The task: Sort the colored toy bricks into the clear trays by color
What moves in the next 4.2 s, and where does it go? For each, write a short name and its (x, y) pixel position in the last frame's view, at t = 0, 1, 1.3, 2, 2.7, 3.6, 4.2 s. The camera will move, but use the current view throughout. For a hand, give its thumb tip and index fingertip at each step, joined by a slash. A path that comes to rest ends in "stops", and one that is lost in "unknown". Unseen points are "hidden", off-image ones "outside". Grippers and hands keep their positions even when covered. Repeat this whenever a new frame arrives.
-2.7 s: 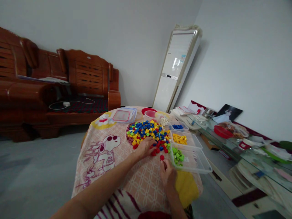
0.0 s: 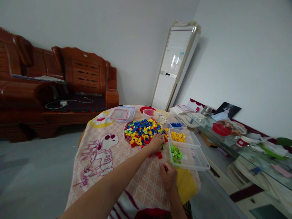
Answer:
lime green toy brick: (163, 145) (160, 143) (170, 146) (194, 155) stops
left hand: (160, 147)/(164, 145) (159, 143)/(162, 141) (167, 140)/(172, 133) (163, 147)/(165, 147) (155, 142)/(159, 142) (152, 150)/(156, 150) (153, 150)/(154, 151)
right hand: (162, 165)/(163, 172) (162, 165)/(163, 173) (162, 165)/(163, 172) (162, 165)/(163, 173) (162, 166)/(164, 173) (161, 161)/(160, 166) (161, 161)/(161, 167)

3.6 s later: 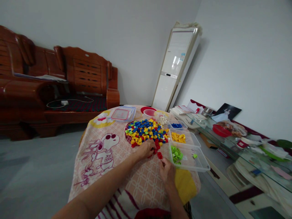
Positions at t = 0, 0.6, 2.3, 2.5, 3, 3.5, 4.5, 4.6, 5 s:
lime green toy brick: hidden hidden hidden hidden hidden (134, 135) (165, 147) (173, 146) hidden
left hand: (152, 150)/(156, 151) (153, 150)/(155, 151) (135, 132)/(133, 128) (138, 135)/(136, 130) (143, 136)/(146, 133) (137, 136)/(137, 135) (164, 148)/(167, 146) (169, 149)/(173, 145) (147, 140)/(149, 138)

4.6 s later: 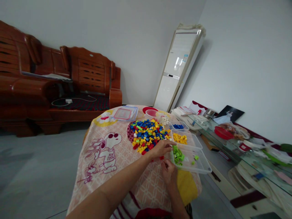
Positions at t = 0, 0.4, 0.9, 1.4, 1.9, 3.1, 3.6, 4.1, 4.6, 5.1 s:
lime green toy brick: hidden hidden (138, 137) (142, 136) hidden (193, 156) stops
lime green toy brick: hidden hidden hidden hidden hidden hidden (140, 138) (172, 148) hidden hidden
left hand: (171, 150)/(175, 146) (149, 140)/(151, 139) (139, 139)/(139, 138) (143, 137)/(143, 134) (171, 149)/(175, 140) (139, 143)/(143, 141) (142, 138)/(142, 139) (168, 149)/(172, 146) (146, 144)/(146, 143) (141, 145)/(145, 144)

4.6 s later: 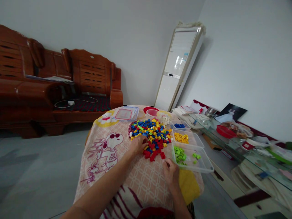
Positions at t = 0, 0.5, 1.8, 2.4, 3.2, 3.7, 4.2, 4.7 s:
lime green toy brick: hidden hidden hidden hidden hidden hidden (147, 140) (178, 149)
left hand: (148, 143)/(148, 142) (143, 144)/(146, 144) (145, 145)/(147, 145) (145, 146)/(148, 147) (146, 143)/(147, 143) (146, 143)/(147, 144) (147, 142)/(147, 142) (174, 151)/(179, 146)

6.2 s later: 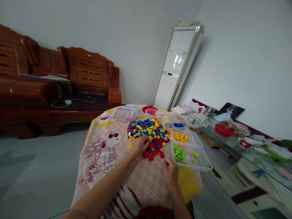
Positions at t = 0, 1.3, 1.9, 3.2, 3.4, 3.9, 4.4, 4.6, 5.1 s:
lime green toy brick: hidden hidden (146, 137) (176, 148) hidden hidden hidden hidden hidden
left hand: (147, 143)/(150, 142) (149, 142)/(154, 138) (144, 138)/(147, 138) (170, 151)/(177, 146) (160, 141)/(164, 136) (144, 139)/(145, 137) (148, 136)/(150, 133) (152, 137)/(151, 132) (151, 139)/(150, 136)

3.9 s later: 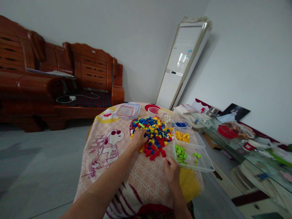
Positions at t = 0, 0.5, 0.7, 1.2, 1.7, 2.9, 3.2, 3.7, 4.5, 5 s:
lime green toy brick: hidden hidden hidden (151, 131) (151, 132) (183, 158) stops
lime green toy brick: hidden hidden hidden hidden hidden hidden hidden (150, 130) (177, 146) hidden
left hand: (146, 137)/(147, 136) (151, 134)/(152, 131) (154, 136)/(153, 131) (153, 137)/(152, 134) (149, 134)/(149, 132) (149, 136)/(149, 136) (148, 135)/(149, 132) (148, 135)/(150, 132) (173, 148)/(178, 142) (139, 125)/(141, 120)

